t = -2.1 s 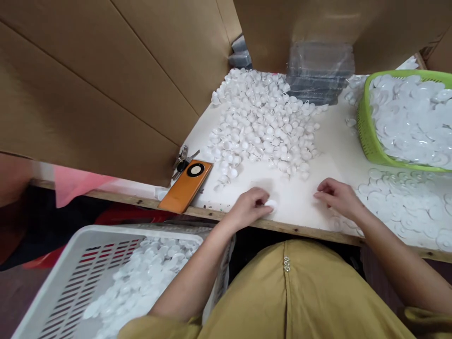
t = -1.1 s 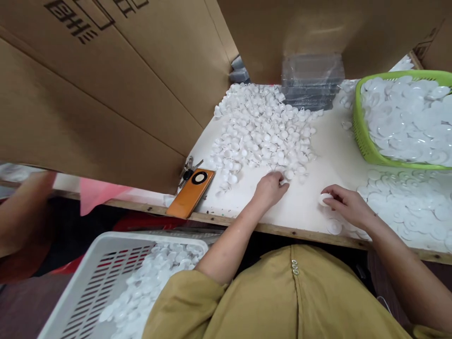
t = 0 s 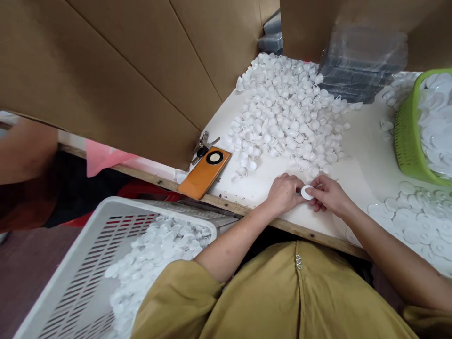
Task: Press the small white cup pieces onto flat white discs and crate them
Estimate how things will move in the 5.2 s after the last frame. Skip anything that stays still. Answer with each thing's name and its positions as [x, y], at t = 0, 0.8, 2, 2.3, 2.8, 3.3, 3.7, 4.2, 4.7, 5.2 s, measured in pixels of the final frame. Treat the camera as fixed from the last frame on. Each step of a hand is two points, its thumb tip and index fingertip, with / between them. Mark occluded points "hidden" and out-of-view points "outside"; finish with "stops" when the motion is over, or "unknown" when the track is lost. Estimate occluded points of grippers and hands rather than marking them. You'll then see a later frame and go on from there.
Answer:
orange smartphone: [205, 171] [205, 171] [205, 171] [205, 171] [205, 171] [225, 161] [222, 160] [210, 168] [205, 172] [205, 172]
left hand: [311, 197]/[303, 193] [312, 200]/[306, 190] [180, 223]/[170, 222] [156, 230]/[148, 231] [305, 193]/[308, 188] [248, 179]/[229, 160] [237, 177]/[216, 157] [210, 190]/[206, 158] [167, 187]/[168, 172] [187, 176]/[184, 173]

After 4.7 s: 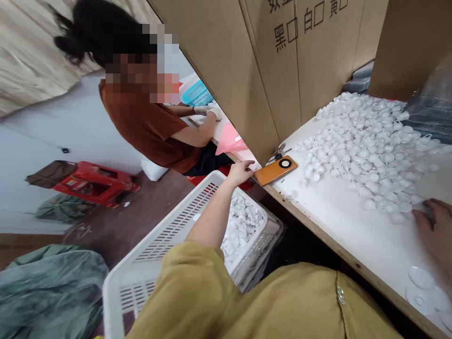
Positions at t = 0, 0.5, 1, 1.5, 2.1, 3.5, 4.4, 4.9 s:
flat white disc: hidden hidden hidden [406, 208] [419, 229] [419, 262] [386, 235] [383, 240]
left hand: [251, 172]/[253, 163] [263, 169]/[261, 167] [249, 161]/[250, 157] [349, 219]/[352, 214] [379, 221]/[377, 216] [383, 242]/[388, 235] [390, 244]/[382, 235] [383, 243]/[383, 240]
right hand: [418, 210]/[421, 203] [416, 210]/[421, 203] [416, 209]/[422, 201] [407, 215]/[406, 205] [415, 231]/[415, 222] [414, 259]/[424, 261] [380, 234]/[394, 236] [393, 237]/[397, 241]

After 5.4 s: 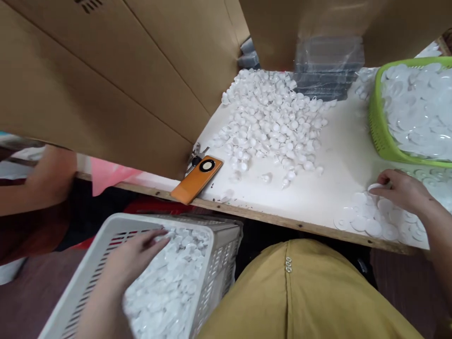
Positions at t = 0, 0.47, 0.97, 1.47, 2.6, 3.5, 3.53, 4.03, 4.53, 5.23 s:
flat white disc: [375, 187] [325, 194] [297, 197] [297, 194] hidden hidden hidden hidden hidden hidden
small white cup piece: [285, 183] [290, 193] hidden hidden hidden hidden hidden hidden hidden hidden
flat white disc: hidden hidden hidden hidden [328, 167] [307, 197] [307, 197] [306, 197] hidden hidden
left hand: [172, 238]/[170, 237] [291, 197]/[293, 191] [299, 201]/[297, 198] [299, 201]/[294, 195] [160, 263]/[155, 264] [312, 205]/[304, 194] [312, 206]/[304, 194] [309, 207]/[307, 200] unknown
right hand: [371, 189]/[380, 187] [323, 192]/[328, 192] [293, 197]/[303, 195] [296, 197]/[300, 191] [326, 164]/[332, 164] [306, 199]/[312, 196] [306, 199]/[312, 196] [301, 200]/[308, 197] [384, 172]/[382, 169] [360, 179]/[369, 180]

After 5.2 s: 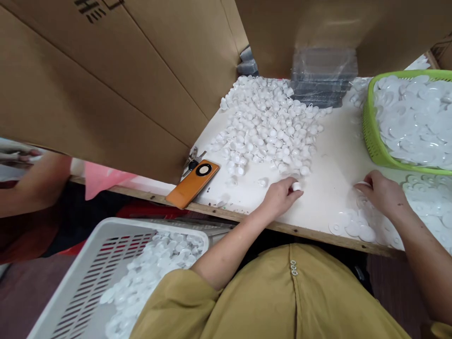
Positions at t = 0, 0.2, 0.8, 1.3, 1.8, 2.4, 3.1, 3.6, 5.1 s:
flat white disc: [363, 185] [342, 186] [295, 198] [293, 199] [292, 197] hidden hidden hidden hidden
flat white disc: hidden hidden hidden hidden hidden hidden [291, 196] [292, 197] [172, 239]
left hand: [300, 193]/[297, 187] [305, 201]/[303, 195] [296, 207]/[294, 200] [296, 207]/[292, 201] [297, 203]/[292, 196] unknown
right hand: [356, 184]/[364, 185] [339, 183]/[344, 182] [290, 197]/[299, 197] [288, 198]/[299, 196] [289, 198]/[297, 194] [377, 181]/[374, 185] [286, 197]/[297, 195] [286, 196]/[298, 196] [381, 185]/[385, 183]

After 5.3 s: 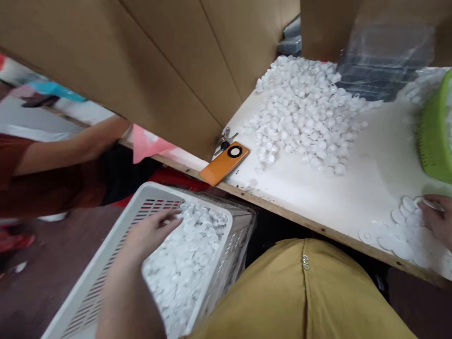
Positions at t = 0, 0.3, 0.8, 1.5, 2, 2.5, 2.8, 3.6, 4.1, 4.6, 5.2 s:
flat white disc: hidden hidden [388, 191] [310, 190] [311, 190] [311, 191] [309, 192] [310, 189] [265, 194] hidden hidden
left hand: [186, 217]/[184, 214] [251, 181]/[242, 187] [286, 186]/[283, 180] [317, 199]/[309, 190] [317, 198]/[308, 191] [315, 198]/[309, 191] [317, 198]/[310, 191] [310, 198]/[310, 187] [266, 202]/[262, 192] [238, 185]/[237, 182] [299, 189]/[303, 182]
right hand: [422, 201]/[427, 197] [401, 201]/[398, 194] [383, 191]/[389, 193] [306, 189]/[317, 188] [306, 189]/[318, 190] [308, 190]/[319, 190] [305, 190]/[318, 190] [304, 191]/[315, 189] [354, 193]/[360, 192] [356, 193]/[359, 190] [352, 190]/[355, 191]

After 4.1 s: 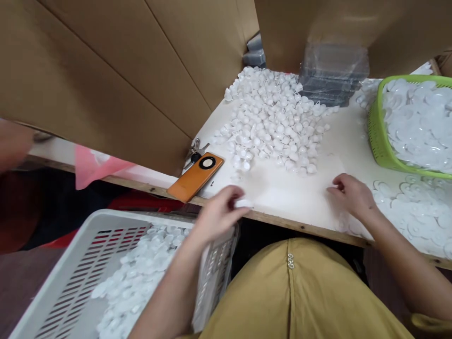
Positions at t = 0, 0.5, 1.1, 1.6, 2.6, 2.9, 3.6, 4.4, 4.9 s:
flat white disc: hidden [330, 189] [325, 187] [288, 191] [280, 191] hidden hidden hidden hidden
flat white disc: hidden hidden hidden hidden hidden hidden [357, 187] [298, 192] [298, 192]
left hand: [245, 211]/[241, 202] [214, 199]/[214, 195] [278, 193]/[280, 186] [288, 196]/[285, 191] [275, 195]/[269, 198] [158, 259]/[143, 267] [251, 169]/[248, 161] [301, 197]/[295, 194] [298, 198]/[293, 193]
right hand: [327, 190]/[332, 188] [329, 190]/[332, 186] [325, 186]/[328, 187] [286, 189]/[293, 191] [299, 187]/[302, 187] [366, 186]/[373, 184] [354, 189]/[357, 187] [298, 191]/[304, 192] [295, 193]/[302, 189]

